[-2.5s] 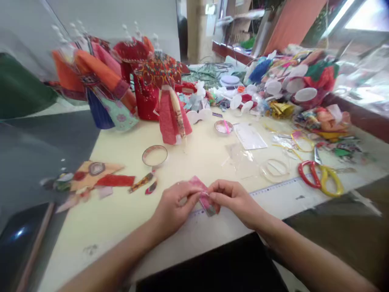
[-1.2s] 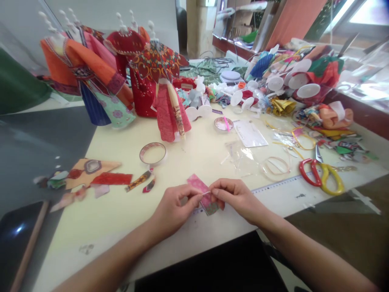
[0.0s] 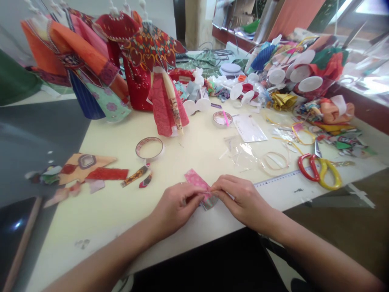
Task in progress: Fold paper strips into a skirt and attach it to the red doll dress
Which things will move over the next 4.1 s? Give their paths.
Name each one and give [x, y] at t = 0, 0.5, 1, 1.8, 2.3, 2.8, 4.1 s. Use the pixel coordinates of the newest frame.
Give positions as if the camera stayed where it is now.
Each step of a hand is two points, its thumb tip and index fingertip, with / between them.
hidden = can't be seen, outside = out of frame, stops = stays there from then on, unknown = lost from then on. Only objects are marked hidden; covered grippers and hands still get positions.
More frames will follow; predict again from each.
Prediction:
short rhinestone strip: [208, 192] [227, 193] [223, 201] [213, 206] stops
left hand: [203, 197]/[209, 195] [210, 214]/[215, 207] [199, 222]/[208, 214] [202, 234]/[204, 227] [201, 235]/[206, 226] [201, 236]/[206, 226] [206, 240]/[212, 219]
right hand: [215, 191]/[213, 197] [235, 190]/[235, 197] [232, 203]/[231, 208] [224, 203]/[221, 209] stops

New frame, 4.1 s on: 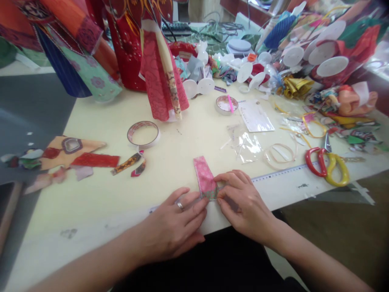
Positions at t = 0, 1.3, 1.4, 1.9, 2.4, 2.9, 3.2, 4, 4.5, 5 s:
left hand: [202, 234]/[209, 213] [203, 235]/[208, 213] [203, 234]/[208, 212] [211, 240]/[212, 215] [213, 234]/[214, 209] [213, 232]/[214, 209] stops
right hand: [223, 197]/[220, 203] [220, 196]/[217, 198] [219, 197]/[217, 198] [218, 195]/[216, 198] [223, 192]/[222, 200] [224, 191]/[222, 198] [229, 190]/[225, 195] [225, 195]/[221, 199] [224, 193]/[221, 199] [224, 191]/[224, 197]

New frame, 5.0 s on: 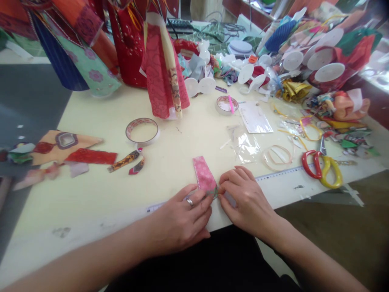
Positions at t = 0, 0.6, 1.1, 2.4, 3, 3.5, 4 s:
pink patterned panel with grey-green end: [205, 177] [205, 176] [204, 177] [205, 176] [208, 184] [203, 183] [199, 181]
left hand: [210, 229]/[213, 209] [210, 231]/[213, 210] [206, 225]/[210, 207] [205, 228]/[211, 200] [192, 215]/[194, 194] [185, 228]/[193, 189] [186, 210]/[198, 185]
right hand: [223, 190]/[223, 197] [226, 188]/[225, 193] [229, 204]/[219, 198] [224, 210]/[215, 200] [213, 212]/[204, 194] [216, 216]/[206, 194] [240, 231]/[228, 222]

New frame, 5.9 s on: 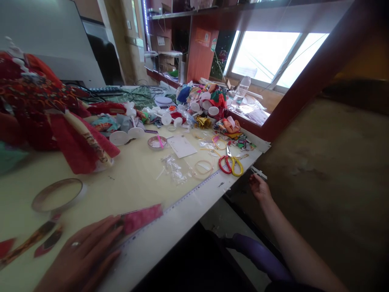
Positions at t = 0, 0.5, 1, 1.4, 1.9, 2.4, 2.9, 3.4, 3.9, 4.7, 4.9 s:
pink patterned panel with grey-green end: [137, 221] [141, 219] [150, 215] stops
long rhinestone strip: hidden [252, 166] [198, 175] [154, 205] [108, 245] [119, 246] [118, 257] [108, 254] [111, 264] [120, 258] [120, 258]
left hand: [112, 253]/[122, 228] [109, 249]/[120, 228] [131, 275]/[137, 227] [114, 259]/[120, 230] [88, 265]/[102, 235] [103, 262]/[107, 268] [91, 282]/[102, 283] [92, 278]/[105, 276] [103, 270]/[113, 270] [109, 265]/[120, 264] [109, 265]/[119, 266]
right hand: [257, 170]/[253, 169] [262, 153]/[260, 155] [202, 176]/[204, 177] [158, 204]/[161, 207] [117, 240]/[125, 242] [128, 239]/[136, 242] [137, 239]/[138, 240] [132, 253]/[119, 235] [125, 262]/[113, 262] [131, 257]/[126, 258] [132, 257]/[127, 258]

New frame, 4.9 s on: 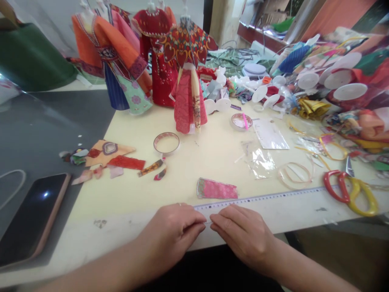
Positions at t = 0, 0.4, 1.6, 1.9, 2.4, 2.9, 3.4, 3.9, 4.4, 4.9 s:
long rhinestone strip: [208, 221] [208, 220] [201, 195] [201, 195] [203, 196] stops
left hand: [203, 223]/[208, 228] [202, 222]/[208, 227] [201, 227]/[203, 210] [201, 225]/[203, 209] [201, 226]/[202, 210] [201, 225]/[202, 210] [200, 223]/[199, 212] [201, 226]/[201, 211] [202, 226]/[203, 211] [202, 226]/[203, 208]
right hand: [217, 227]/[212, 225] [219, 225]/[212, 225] [207, 194]/[204, 197] [207, 194]/[205, 197] [212, 195]/[210, 198] [212, 195]/[211, 199] [214, 195]/[211, 201] stops

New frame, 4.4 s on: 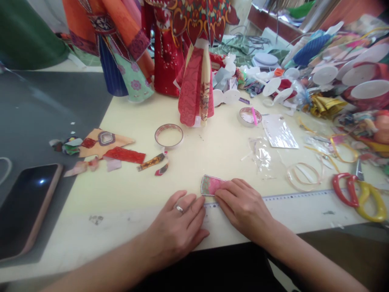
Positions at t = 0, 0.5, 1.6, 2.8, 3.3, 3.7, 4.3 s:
long rhinestone strip: [209, 195] [210, 195] [213, 195] [214, 195] [213, 195] [213, 195] [217, 196]
left hand: [206, 226]/[208, 210] [207, 227]/[208, 208] [206, 226]/[207, 207] [205, 226]/[207, 207] [206, 225]/[208, 207] [206, 226]/[208, 208] [215, 232]/[216, 211]
right hand: [221, 195]/[217, 201] [222, 195]/[218, 201] [227, 195]/[222, 199] [232, 196]/[222, 199] [231, 197]/[224, 201] stops

